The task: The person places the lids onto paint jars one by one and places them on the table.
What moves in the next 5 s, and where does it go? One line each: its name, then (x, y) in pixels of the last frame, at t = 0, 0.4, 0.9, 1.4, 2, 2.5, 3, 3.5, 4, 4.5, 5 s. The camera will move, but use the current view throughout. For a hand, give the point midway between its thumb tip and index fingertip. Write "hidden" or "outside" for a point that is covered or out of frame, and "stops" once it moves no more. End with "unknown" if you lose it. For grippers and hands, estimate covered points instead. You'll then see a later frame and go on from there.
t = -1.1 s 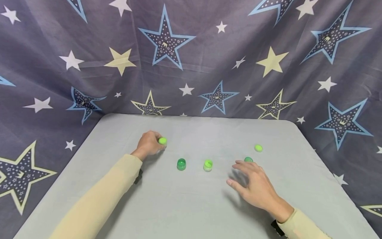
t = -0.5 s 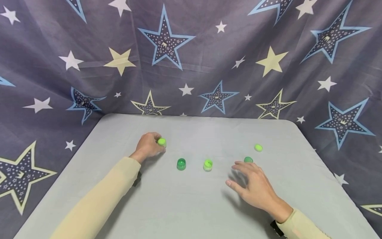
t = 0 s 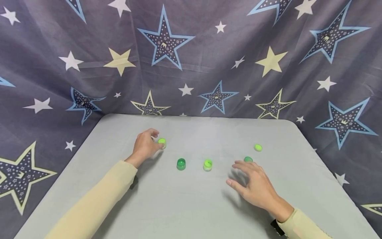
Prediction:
left hand: (157, 139) (162, 145) (169, 155) (174, 162) (178, 165) (179, 166) (177, 166) (178, 168) (179, 169) stops
right hand: (225, 172) (226, 171) (228, 169) (230, 167) (232, 165) (232, 164) (235, 162) (240, 159) (243, 157) stops

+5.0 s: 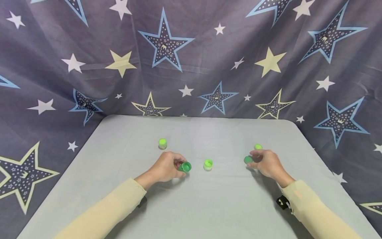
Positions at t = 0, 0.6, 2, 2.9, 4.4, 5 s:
dark green paint jar: (186, 167) (185, 168) (187, 168) (191, 172) (198, 177) (201, 178)
dark green lid: (248, 160) (248, 160) (242, 159) (233, 165) (220, 173) (217, 176)
left hand: (182, 170) (182, 171) (183, 171) (188, 175) (194, 179) (197, 181)
right hand: (243, 158) (243, 160) (236, 159) (227, 165) (214, 175) (211, 177)

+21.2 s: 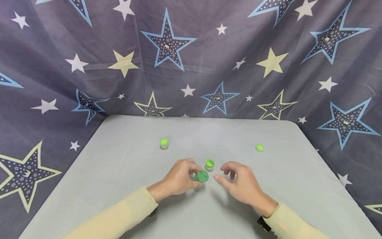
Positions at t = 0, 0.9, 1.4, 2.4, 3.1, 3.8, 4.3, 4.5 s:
dark green paint jar: (201, 177) (193, 167) (187, 160) (175, 155) (174, 157) (176, 156) hidden hidden
dark green lid: (204, 176) (194, 165) (188, 158) (176, 153) stops
left hand: (199, 180) (189, 168) (184, 162) (172, 157) (171, 156) (183, 154) (194, 160) (197, 161)
right hand: (213, 173) (219, 169) (222, 167) (226, 166) (228, 168) stops

